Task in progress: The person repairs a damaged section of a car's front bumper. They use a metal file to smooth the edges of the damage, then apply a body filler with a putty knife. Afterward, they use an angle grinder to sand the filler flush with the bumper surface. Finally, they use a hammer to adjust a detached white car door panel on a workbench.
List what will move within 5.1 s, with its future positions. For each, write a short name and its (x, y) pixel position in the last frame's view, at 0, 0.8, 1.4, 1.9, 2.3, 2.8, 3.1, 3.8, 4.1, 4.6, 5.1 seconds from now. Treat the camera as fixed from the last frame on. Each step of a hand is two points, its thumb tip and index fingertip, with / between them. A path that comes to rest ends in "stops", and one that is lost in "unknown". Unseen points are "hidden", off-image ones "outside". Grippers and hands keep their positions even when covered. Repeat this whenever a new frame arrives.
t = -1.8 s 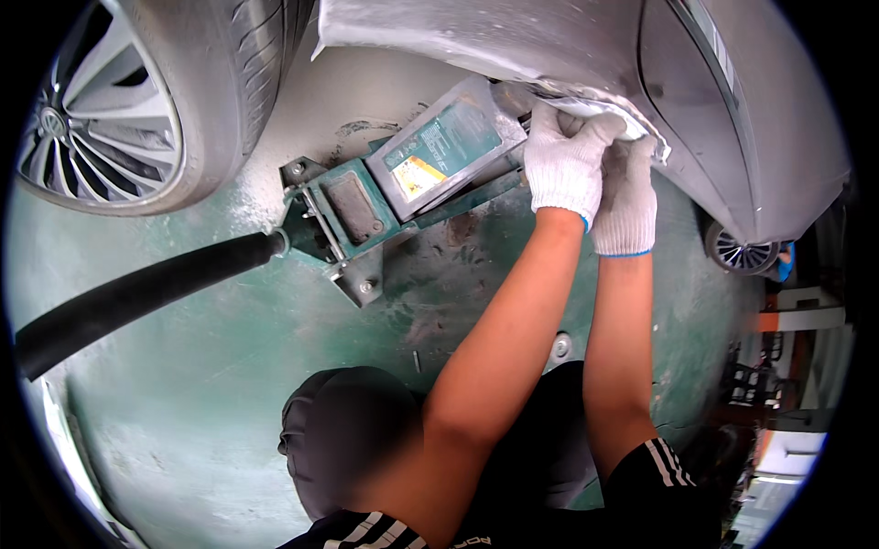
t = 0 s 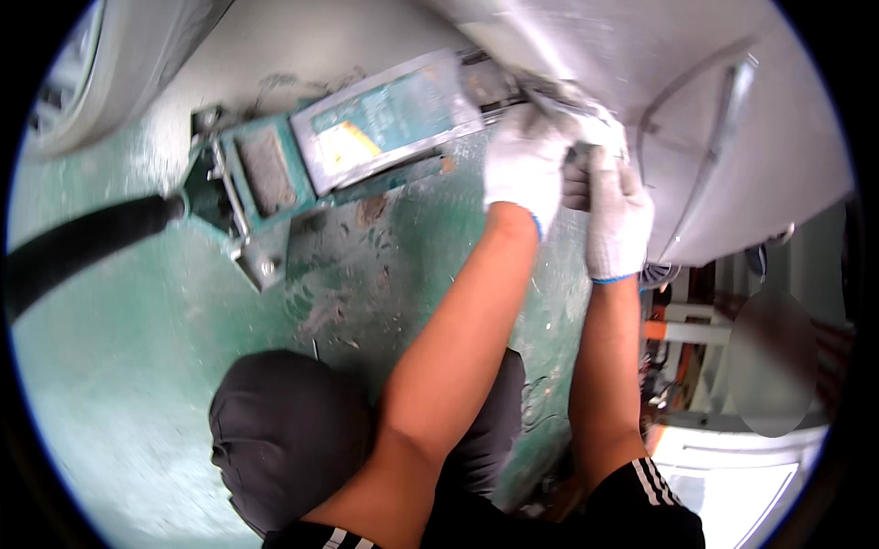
silver sheet-metal patch: (577, 115) (543, 120) (565, 102) (560, 108) (571, 106) (567, 108) (574, 114) (565, 104) (554, 121) (551, 132) (579, 143)
left hand: (575, 112)/(563, 110) (531, 126)/(496, 129) (557, 104)/(603, 93) (562, 106)/(596, 114) (574, 112)/(606, 108) (576, 104)/(604, 102) (573, 102)/(605, 100) (563, 116)/(508, 92) (545, 98)/(521, 102) (562, 137)/(535, 112) (568, 138)/(551, 120)
right hand: (598, 150)/(579, 162) (559, 134)/(516, 138) (581, 114)/(533, 90) (579, 115)/(530, 100) (589, 111)/(525, 99) (589, 113)/(529, 106) (604, 134)/(562, 105) (592, 128)/(564, 107) (589, 149)/(553, 128) (588, 152)/(547, 151) (583, 160)/(588, 190)

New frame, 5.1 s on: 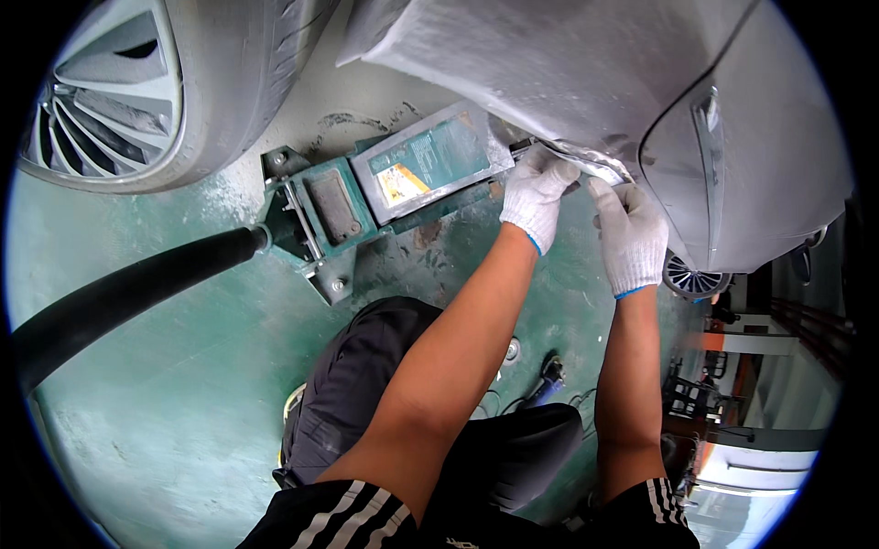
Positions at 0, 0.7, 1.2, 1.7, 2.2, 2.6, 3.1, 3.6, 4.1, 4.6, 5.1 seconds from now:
silver sheet-metal patch: (593, 167) (605, 157) (622, 142) (652, 152) (683, 160) (677, 163) (688, 201) (695, 207) (690, 236) (580, 305) (428, 347)
left hand: (579, 166)/(568, 147) (587, 162)/(578, 142) (596, 149)/(599, 150) (619, 162)/(623, 189) (645, 183)/(619, 186) (634, 177)/(603, 185) (642, 197)/(610, 209) (648, 196)/(606, 209) (640, 235)/(629, 231) (573, 326)/(563, 327) (414, 354)/(394, 340)
right hand: (597, 183)/(606, 208) (600, 175)/(609, 208) (617, 175)/(615, 199) (648, 178)/(651, 187) (680, 183)/(682, 208) (681, 183)/(679, 197) (695, 189)/(691, 194) (717, 207)/(721, 194) (695, 192)/(688, 209) (629, 282)/(621, 293) (520, 381)/(530, 394)

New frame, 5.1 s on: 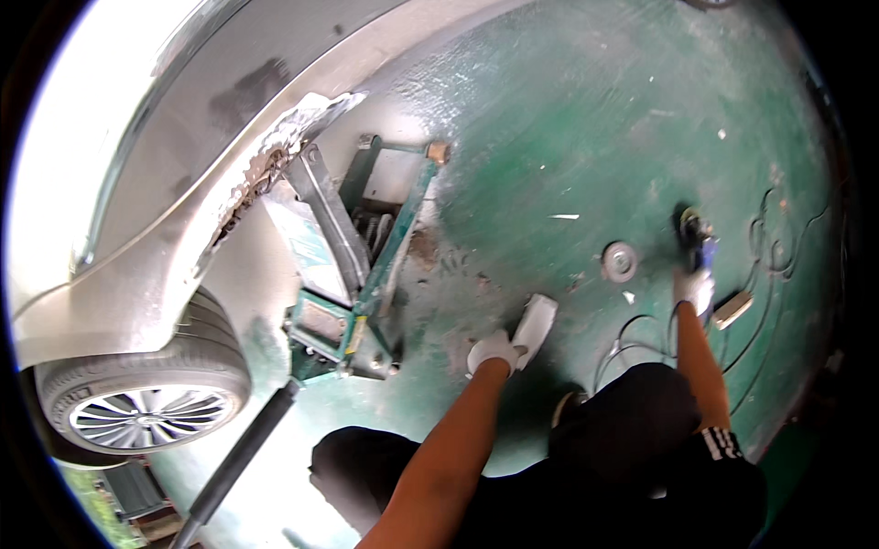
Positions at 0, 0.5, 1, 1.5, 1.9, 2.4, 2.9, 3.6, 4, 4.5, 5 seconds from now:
blue corded angle grinder: (700, 251) (711, 247) (692, 271) (515, 159) (397, 292) (403, 276) (387, 255) (278, 306) (284, 293) (292, 293) (290, 302)
left hand: (523, 345)/(503, 344) (445, 315)/(421, 308) (479, 281)/(461, 269) (554, 284)/(555, 260) (399, 394)/(385, 365) (395, 390)/(380, 351) (309, 371)/(317, 323) (269, 384)/(252, 366) (279, 370)/(261, 353) (286, 367)/(272, 354) (286, 373)/(271, 360)
right hand: (677, 269)/(701, 274) (707, 263)/(717, 263) (683, 267)/(679, 268) (501, 206)/(538, 183) (412, 250)/(381, 254) (407, 229)/(372, 231) (412, 214)/(386, 195) (267, 267)/(241, 275) (269, 258)/(242, 262) (277, 255)/(252, 259) (276, 261)/(250, 265)

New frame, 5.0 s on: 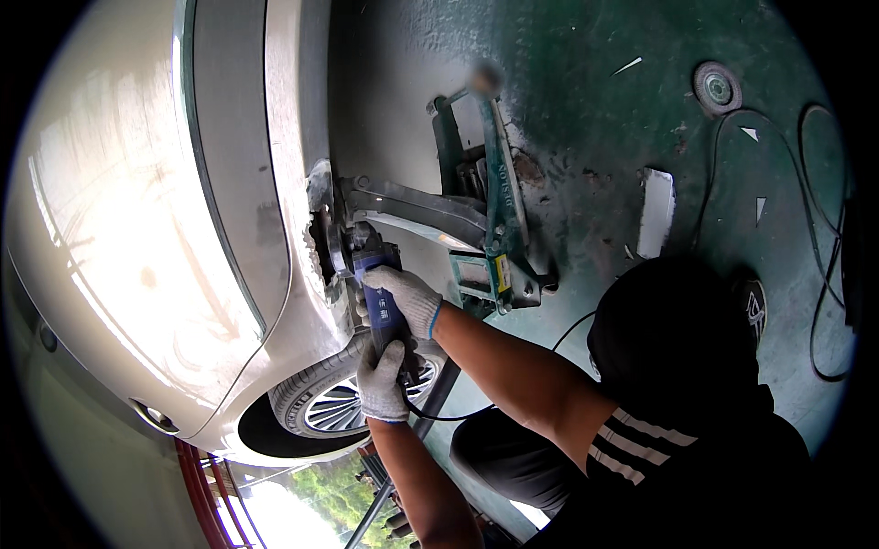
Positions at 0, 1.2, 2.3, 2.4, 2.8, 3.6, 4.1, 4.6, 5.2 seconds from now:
blue corded angle grinder: (382, 298) (379, 284) (377, 275) (378, 275) (378, 273) (387, 308) (387, 306) (386, 301) (385, 294)
left hand: (397, 342)/(400, 334) (394, 333)/(397, 326) (390, 331)/(394, 319) (392, 330)/(395, 318) (390, 327)/(392, 313) (399, 351)/(404, 341) (402, 350)/(405, 339) (402, 346)/(405, 337) (402, 340)/(405, 330)
right hand: (368, 275)/(361, 283) (364, 260)/(358, 269) (362, 259)/(356, 265) (363, 258)/(359, 265) (361, 252)/(357, 260) (370, 288)/(367, 294) (372, 288)/(367, 294) (369, 285)/(366, 289) (369, 278)/(365, 282)

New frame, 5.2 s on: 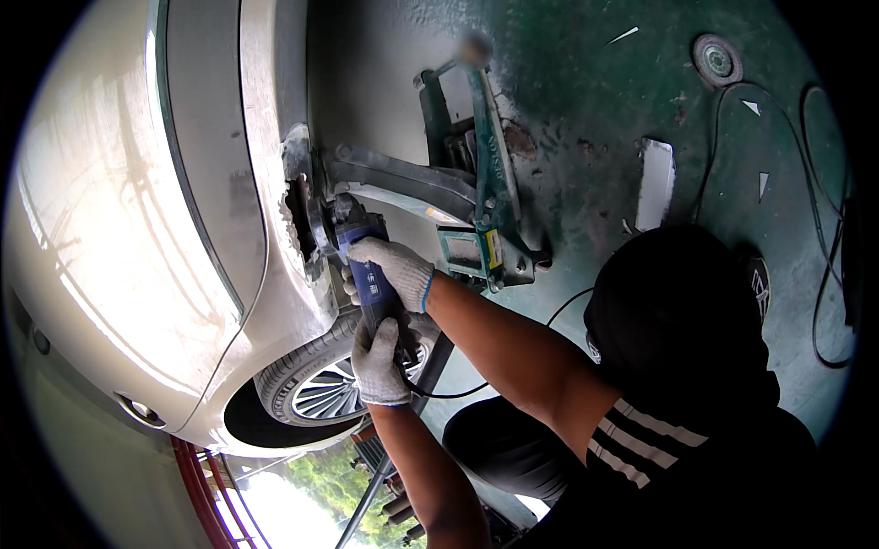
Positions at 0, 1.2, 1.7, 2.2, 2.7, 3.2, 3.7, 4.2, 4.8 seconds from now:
blue corded angle grinder: (368, 270) (371, 291) (369, 287) (369, 283) (373, 298) (373, 292) (374, 301) (375, 312) (375, 314)
left hand: (387, 319)/(390, 309) (387, 340)/(392, 329) (388, 334)/(391, 325) (388, 333)/(391, 325) (393, 342)/(396, 335) (390, 337)/(393, 329) (393, 344)/(397, 338) (395, 355)/(398, 349) (394, 356)/(397, 347)
right hand: (351, 253)/(348, 259) (354, 273)/(351, 285) (353, 267)/(349, 278) (353, 264)/(347, 274) (356, 275)/(351, 286) (355, 272)/(351, 285) (357, 283)/(354, 292) (358, 294)/(355, 299) (358, 293)/(356, 301)

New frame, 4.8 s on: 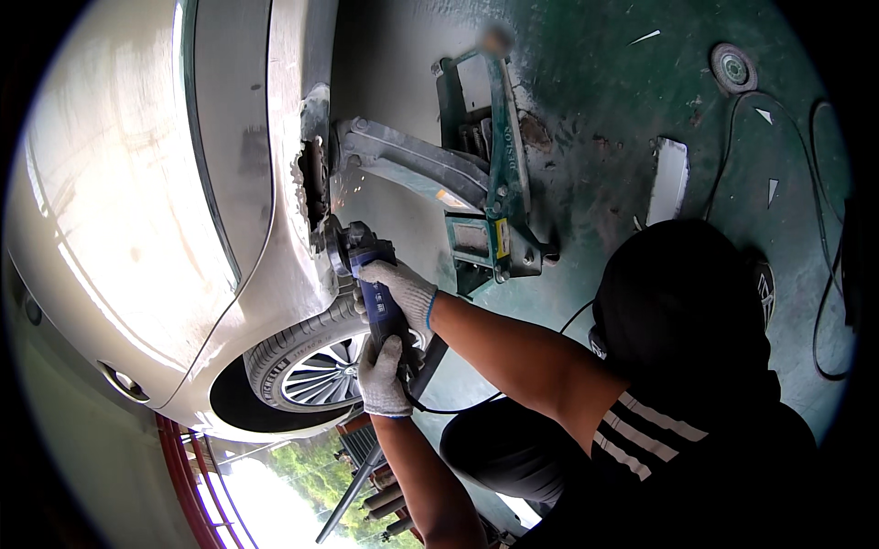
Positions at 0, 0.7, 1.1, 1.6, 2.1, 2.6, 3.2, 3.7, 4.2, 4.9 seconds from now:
blue corded angle grinder: (378, 292) (371, 285) (370, 282) (373, 281) (377, 281) (373, 290) (377, 280) (377, 266) (372, 264) (373, 275)
left hand: (395, 338)/(398, 330) (381, 340)/(388, 328) (381, 340)/(389, 327) (387, 334)/(392, 323) (395, 334)/(398, 325) (384, 343)/(389, 327) (391, 328)/(394, 317) (394, 318)/(395, 308) (388, 320)/(390, 306) (380, 332)/(389, 313)
right hand: (362, 269)/(358, 279) (355, 271)/(353, 273) (355, 270)/(352, 274) (359, 267)/(354, 271) (361, 265)/(357, 270) (355, 273)/(353, 274) (361, 257)/(356, 268) (360, 246)/(355, 259) (358, 245)/(352, 256) (353, 258)/(352, 264)

